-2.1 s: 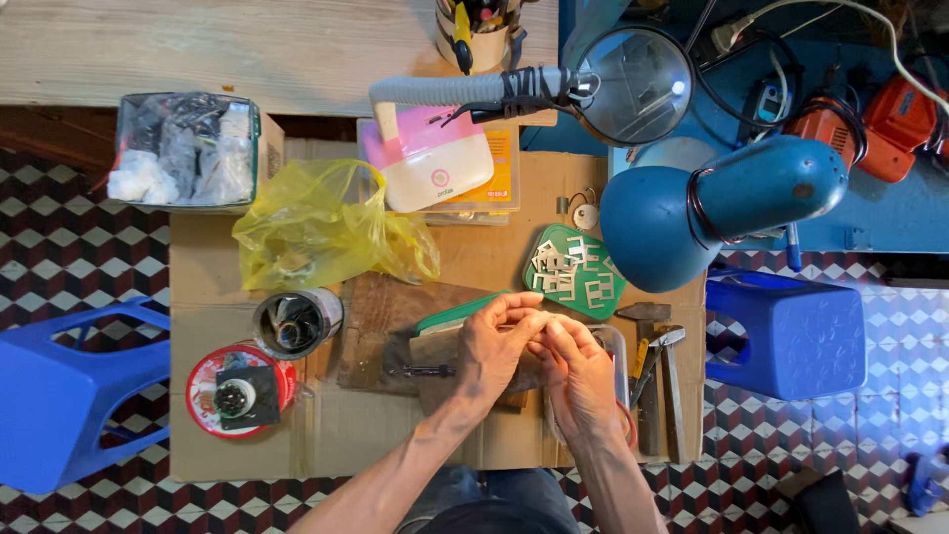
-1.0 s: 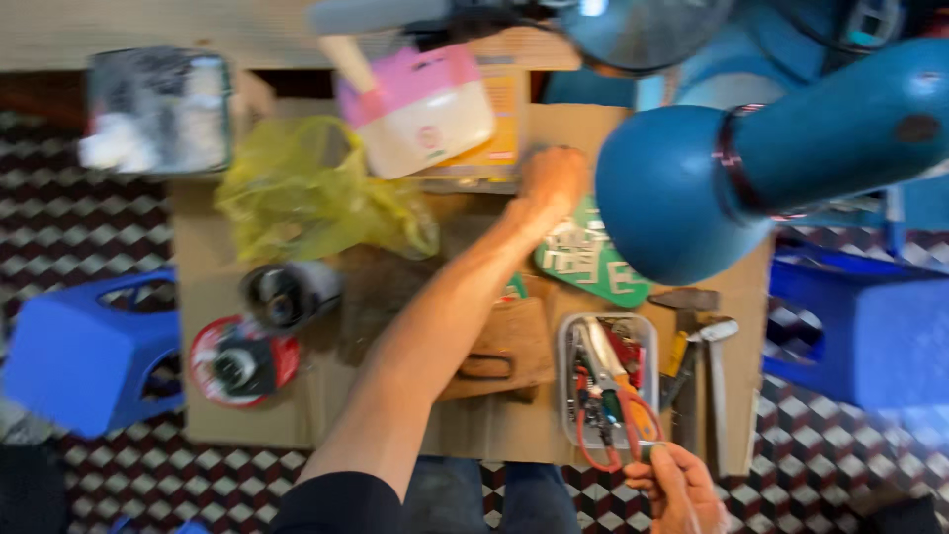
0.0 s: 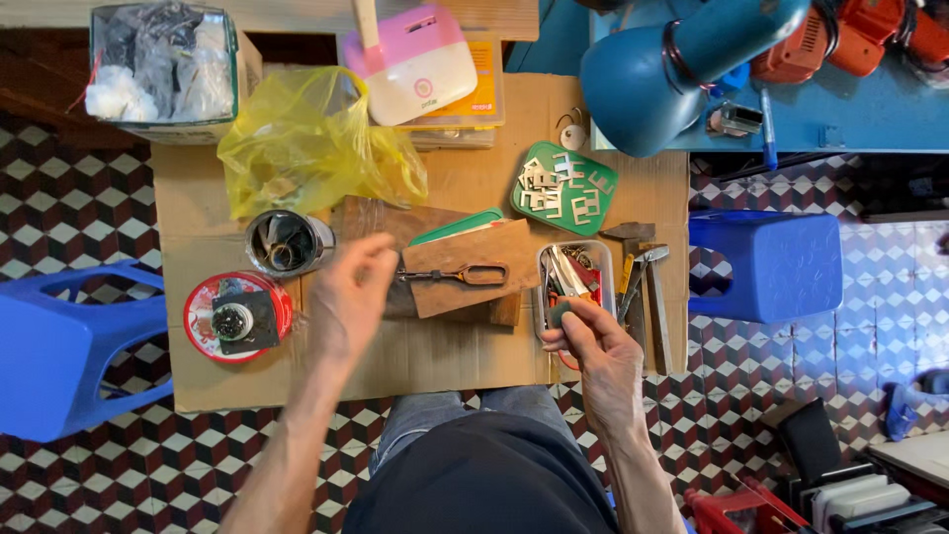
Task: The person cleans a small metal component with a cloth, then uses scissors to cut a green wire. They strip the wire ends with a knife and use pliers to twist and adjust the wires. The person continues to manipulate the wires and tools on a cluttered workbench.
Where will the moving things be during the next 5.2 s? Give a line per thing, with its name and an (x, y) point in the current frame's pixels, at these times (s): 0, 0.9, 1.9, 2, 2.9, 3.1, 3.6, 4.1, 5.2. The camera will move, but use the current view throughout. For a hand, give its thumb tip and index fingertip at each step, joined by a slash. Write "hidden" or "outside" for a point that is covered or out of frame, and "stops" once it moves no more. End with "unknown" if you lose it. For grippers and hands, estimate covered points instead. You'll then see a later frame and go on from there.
small dark green piece: (558, 314) (545, 284) (546, 279) (545, 277) (548, 263) (543, 257) (532, 257) (530, 266) (534, 267)
left hand: (386, 264)/(382, 248) (525, 289)/(531, 291) (532, 277)/(537, 275) (531, 275)/(536, 272) (538, 268)/(541, 264) (530, 261)/(537, 260) (521, 262)/(527, 262) (519, 264)/(529, 274) (520, 260)/(527, 281)
right hand: (572, 320)/(563, 302) (548, 298)/(549, 277) (554, 289)/(534, 285) (553, 285)/(534, 283) (561, 267)/(549, 272) (560, 265)/(543, 267) (538, 271)/(534, 275) (546, 270)/(537, 278) (547, 272)/(537, 276)

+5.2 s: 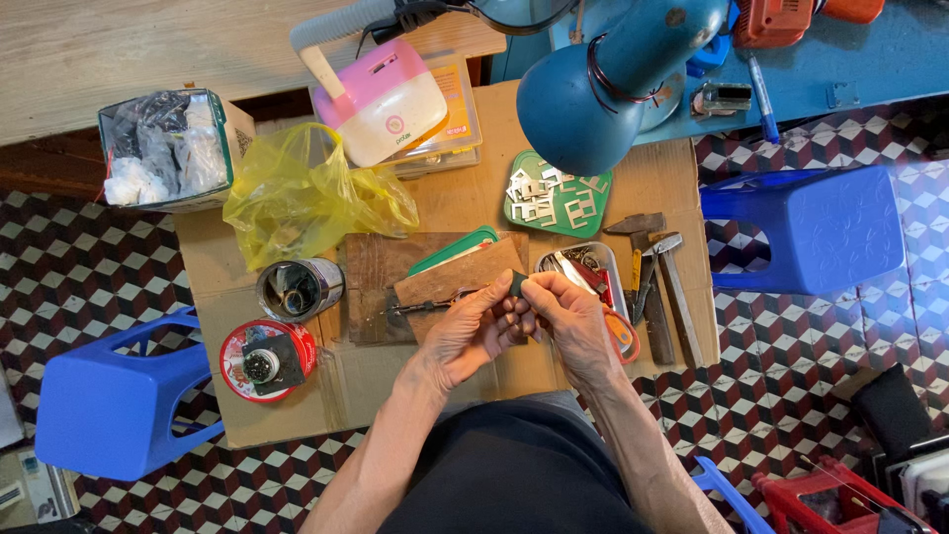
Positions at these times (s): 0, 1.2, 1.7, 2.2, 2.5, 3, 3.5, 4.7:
small dark green piece: (517, 283) (507, 279) (506, 275) (506, 281) (511, 284) (514, 287) (516, 278) (541, 230)
left hand: (501, 279)/(512, 298) (491, 294)/(501, 279) (486, 282)/(484, 277) (493, 289)/(507, 278) (496, 292)/(511, 281) (501, 296)/(511, 286) (503, 290)/(507, 273) (531, 237)/(533, 231)
right hand: (531, 286)/(523, 291) (513, 294)/(516, 290) (503, 295)/(513, 272) (515, 297)/(512, 285) (522, 293)/(515, 289) (525, 294)/(521, 295) (526, 290)/(527, 277) (547, 239)/(538, 234)

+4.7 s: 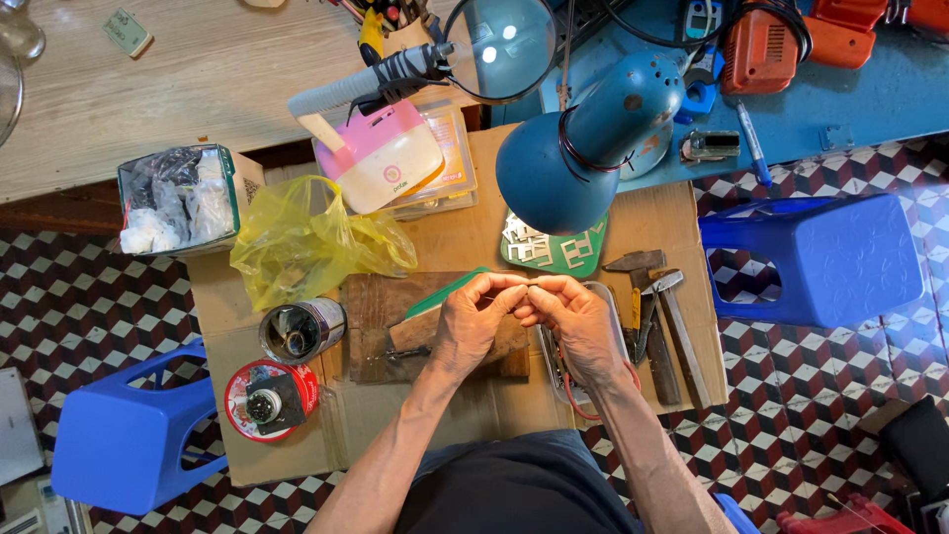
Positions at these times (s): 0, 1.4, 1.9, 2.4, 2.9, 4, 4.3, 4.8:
small dark green piece: (529, 283) (567, 336) (562, 353) (544, 359) (539, 360) (536, 365) (529, 373) (520, 356)
left hand: (519, 292)/(522, 285) (555, 345)/(558, 344) (554, 364)/(556, 364) (536, 367)/(541, 364) (525, 358)/(533, 361) (520, 364)/(530, 364) (519, 373)/(527, 374) (510, 367)/(518, 371)
right hand: (536, 292)/(528, 286) (578, 339)/(570, 339) (574, 359)/(567, 359) (559, 362)/(551, 365) (556, 363)/(541, 364) (547, 365)/(541, 363) (541, 375)/(533, 379) (528, 354)/(526, 354)

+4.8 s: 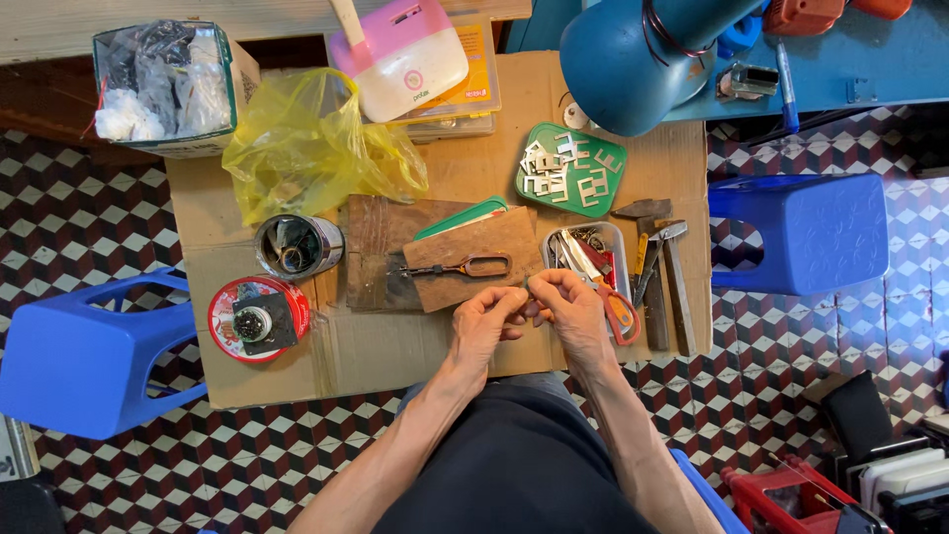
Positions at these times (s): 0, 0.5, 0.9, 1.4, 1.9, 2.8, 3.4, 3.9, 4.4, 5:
small dark green piece: (528, 285) (517, 267) (549, 264) (627, 192) (608, 156) (591, 177) (582, 193) (584, 197) (585, 208) (520, 242)
dark metal tool with copper loop: (460, 267) (473, 270) (475, 258) (546, 222) (557, 218) (535, 218) (539, 222) (543, 228) (544, 233) (478, 237)
left hand: (518, 294)/(523, 301) (493, 287)/(485, 248) (491, 268)/(483, 242) (539, 222)/(531, 187) (552, 203)/(549, 181) (538, 227)/(527, 205) (545, 229)/(543, 217) (547, 233)/(548, 227) (550, 243)/(552, 233) (494, 241)/(490, 231)
right hand: (537, 282)/(533, 284) (528, 264)/(524, 270) (559, 259)/(553, 263) (621, 201)/(609, 202) (596, 181)/(585, 177) (584, 196)/(573, 198) (575, 209)/(566, 215) (578, 218)/(566, 221) (582, 230)/(570, 230) (518, 253)/(518, 249)

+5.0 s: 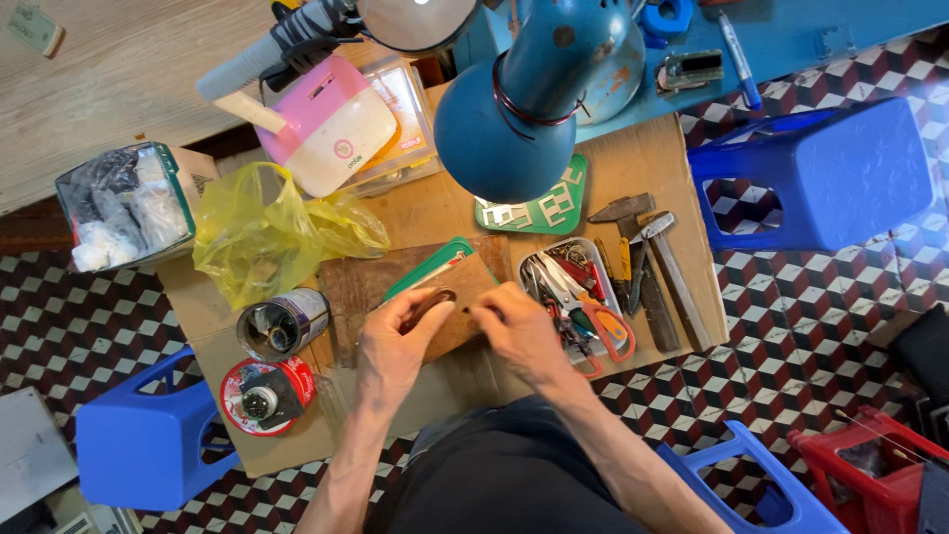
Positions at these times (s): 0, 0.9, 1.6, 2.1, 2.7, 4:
dark metal tool with copper loop: (430, 306) (398, 360) (370, 385) (486, 391) (444, 366) (450, 276)
orange-handled scissors: (584, 304) (584, 304) (564, 297) (562, 285) hidden hidden
left hand: (444, 309)/(443, 295) (383, 317)/(404, 317) (340, 342)/(367, 342) (451, 353)/(478, 349) (408, 306)/(447, 331) (423, 205)/(444, 256)
right hand: (479, 306)/(480, 301) (652, 318)/(646, 317) (573, 334)/(601, 311) (553, 297)/(565, 294) (565, 301)/(574, 290) (535, 327)/(527, 287)

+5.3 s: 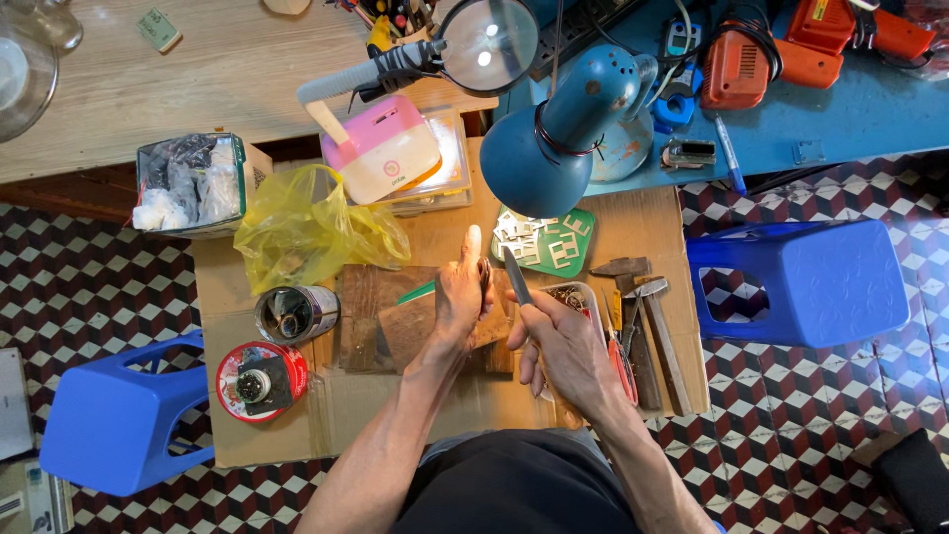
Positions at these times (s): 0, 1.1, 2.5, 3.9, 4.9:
dark metal tool with copper loop: (485, 286) (484, 283) (494, 295) (486, 294) (453, 322)
flat blade with wooden handle: (525, 300) (514, 307) (530, 357) (512, 344) (582, 344)
left hand: (467, 231)/(481, 286) (466, 230)/(484, 293) (491, 242)/(491, 272) (476, 244)/(482, 286) (439, 252)/(460, 290)
right hand: (530, 308)/(510, 292) (514, 306)/(501, 280) (505, 320)/(492, 343) (496, 305)/(486, 330) (512, 306)/(520, 301)

